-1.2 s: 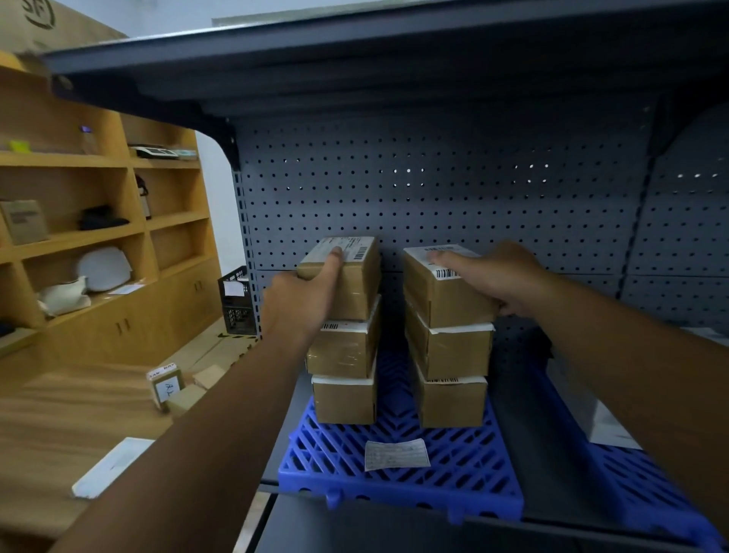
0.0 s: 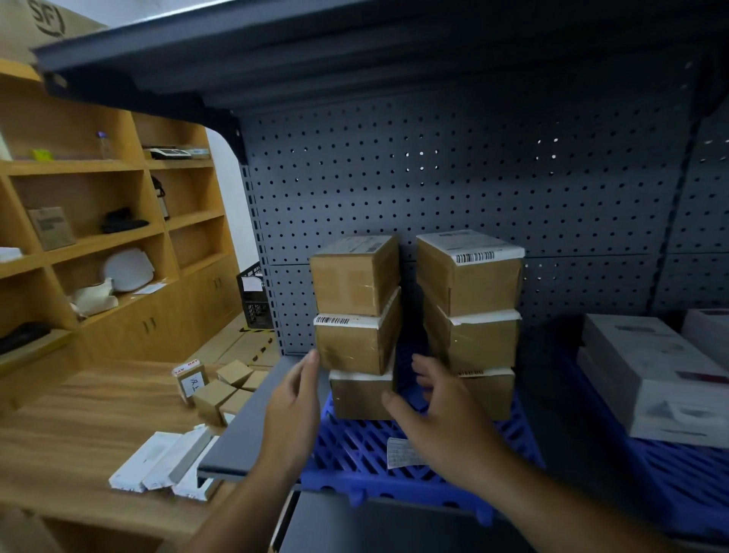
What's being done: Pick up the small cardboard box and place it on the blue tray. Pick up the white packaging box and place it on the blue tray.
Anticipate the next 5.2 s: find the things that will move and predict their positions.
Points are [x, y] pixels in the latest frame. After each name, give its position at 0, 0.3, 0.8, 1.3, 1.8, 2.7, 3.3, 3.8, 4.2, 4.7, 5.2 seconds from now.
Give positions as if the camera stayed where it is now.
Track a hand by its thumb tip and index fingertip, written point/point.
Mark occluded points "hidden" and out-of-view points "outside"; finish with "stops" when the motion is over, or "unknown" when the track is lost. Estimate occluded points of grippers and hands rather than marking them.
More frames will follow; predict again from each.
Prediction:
left hand: [315, 353]/[327, 351] [331, 356]/[327, 343] [339, 357]/[343, 349] [330, 368]/[317, 339] [615, 440]/[606, 384] unknown
right hand: [379, 394]/[398, 349] [373, 394]/[382, 370] [374, 390]/[377, 365] [367, 393]/[384, 349] [623, 470]/[656, 404] unknown

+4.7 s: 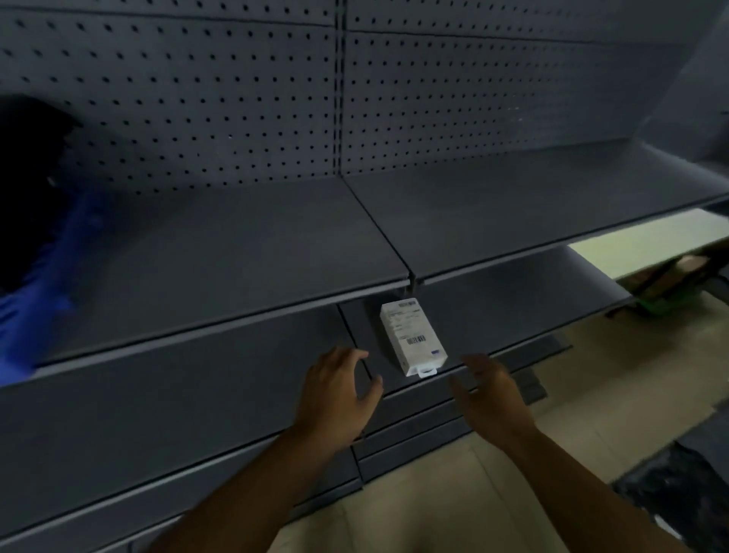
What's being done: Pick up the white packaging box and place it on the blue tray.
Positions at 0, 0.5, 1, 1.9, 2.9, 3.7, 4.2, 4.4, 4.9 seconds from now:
white packaging box with barcode label: [412, 336] [412, 336] [408, 332] [309, 430] hidden hidden outside outside outside
left hand: [379, 375]/[367, 352] [397, 386]/[375, 373] [359, 412]/[339, 396] outside unknown
right hand: [449, 380]/[457, 362] [438, 358]/[458, 338] [403, 354]/[425, 343] [337, 414]/[341, 416] unknown

